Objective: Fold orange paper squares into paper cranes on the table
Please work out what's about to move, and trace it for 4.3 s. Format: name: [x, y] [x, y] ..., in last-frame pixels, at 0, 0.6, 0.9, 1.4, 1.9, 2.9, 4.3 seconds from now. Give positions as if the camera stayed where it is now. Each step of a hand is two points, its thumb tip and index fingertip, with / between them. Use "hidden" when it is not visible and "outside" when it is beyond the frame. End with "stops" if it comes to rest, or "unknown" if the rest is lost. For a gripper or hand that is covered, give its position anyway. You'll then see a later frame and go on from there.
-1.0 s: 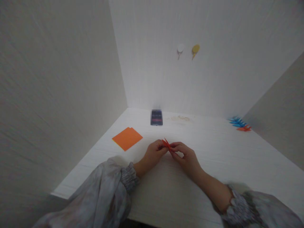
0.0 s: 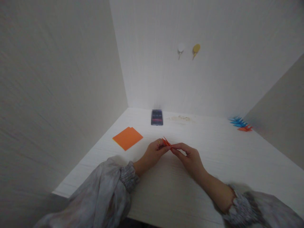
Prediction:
partly folded orange paper crane: [168, 144] [168, 145] [169, 144] [168, 145] [170, 149] [170, 150] [169, 152]
right hand: [174, 149]/[170, 148] [174, 150]/[171, 146] [174, 148]/[170, 146] [172, 148]/[171, 149] [172, 151]/[172, 151] [172, 149]/[176, 148] [172, 152]/[176, 151]

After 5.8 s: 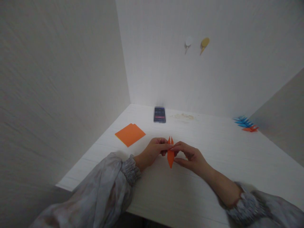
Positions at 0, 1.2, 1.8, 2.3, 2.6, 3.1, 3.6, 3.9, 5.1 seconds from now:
partly folded orange paper crane: [171, 153] [173, 156] [174, 157] [174, 157] [175, 154] [177, 151] stops
left hand: [174, 145]/[169, 149] [177, 150]/[172, 153] [178, 150]/[174, 154] [177, 149]/[174, 153] [177, 148]/[176, 152] [176, 145]/[173, 143] [176, 149]/[175, 145] [179, 153]/[174, 147] [176, 146]/[170, 141]
right hand: [175, 160]/[171, 151] [177, 161]/[173, 159] [179, 161]/[173, 158] [178, 159]/[173, 157] [179, 155]/[175, 153] [178, 147]/[177, 149] [181, 147]/[180, 148] [180, 148]/[180, 149] [176, 145]/[177, 147]

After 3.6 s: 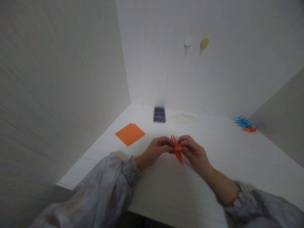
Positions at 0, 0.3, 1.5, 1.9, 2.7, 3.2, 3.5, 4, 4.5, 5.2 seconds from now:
partly folded orange paper crane: [177, 149] [177, 150] [177, 150] [176, 151] [175, 152] [175, 151] [174, 152] [173, 151] [174, 152] [174, 155]
left hand: [176, 150]/[174, 146] [178, 154]/[174, 148] [176, 147]/[169, 141] [176, 145]/[170, 141] [176, 146]/[170, 141] [176, 146]/[171, 141] [176, 147]/[170, 142] [175, 146]/[169, 141] [175, 145]/[170, 141] [178, 155]/[171, 143]

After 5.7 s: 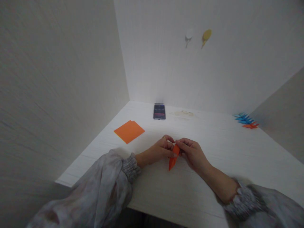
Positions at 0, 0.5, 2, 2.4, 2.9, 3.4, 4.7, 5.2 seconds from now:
partly folded orange paper crane: [174, 155] [173, 147] [175, 146] [175, 145] [175, 142] [173, 145] [172, 153] [171, 153]
left hand: [179, 156]/[174, 143] [176, 146]/[168, 138] [176, 143]/[171, 142] [176, 143]/[171, 142] [177, 143]/[175, 142] [173, 142]/[174, 144] [171, 150]/[174, 152] [168, 154]/[172, 156]
right hand: [177, 142]/[177, 147] [179, 138]/[175, 144] [175, 146]/[179, 149] [176, 146]/[180, 150] [176, 147]/[177, 150] [175, 145]/[176, 146] [175, 153]/[170, 153] [177, 157]/[171, 156]

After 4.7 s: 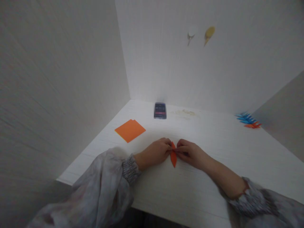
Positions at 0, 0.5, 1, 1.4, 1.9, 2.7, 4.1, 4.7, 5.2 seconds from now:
left hand: [172, 151]/[176, 153] [170, 155]/[174, 157] [171, 155]/[177, 155] [173, 155]/[176, 157] [173, 154]/[175, 155] [173, 151]/[171, 152] [174, 153]/[174, 147] stops

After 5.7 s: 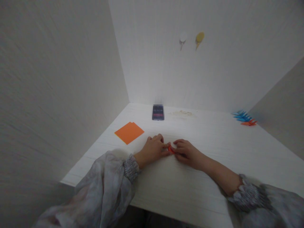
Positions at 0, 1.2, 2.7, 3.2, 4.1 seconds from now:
partly folded orange paper crane: [171, 149] [171, 148] [174, 137] [176, 138] [176, 139]
left hand: [173, 154]/[172, 146] [170, 147]/[174, 144] [177, 144]/[174, 139] [177, 144]/[173, 141] [176, 144]/[170, 138]
right hand: [176, 155]/[172, 155] [173, 151]/[171, 151] [179, 145]/[177, 143] [178, 144]/[179, 145] [179, 144]/[180, 141]

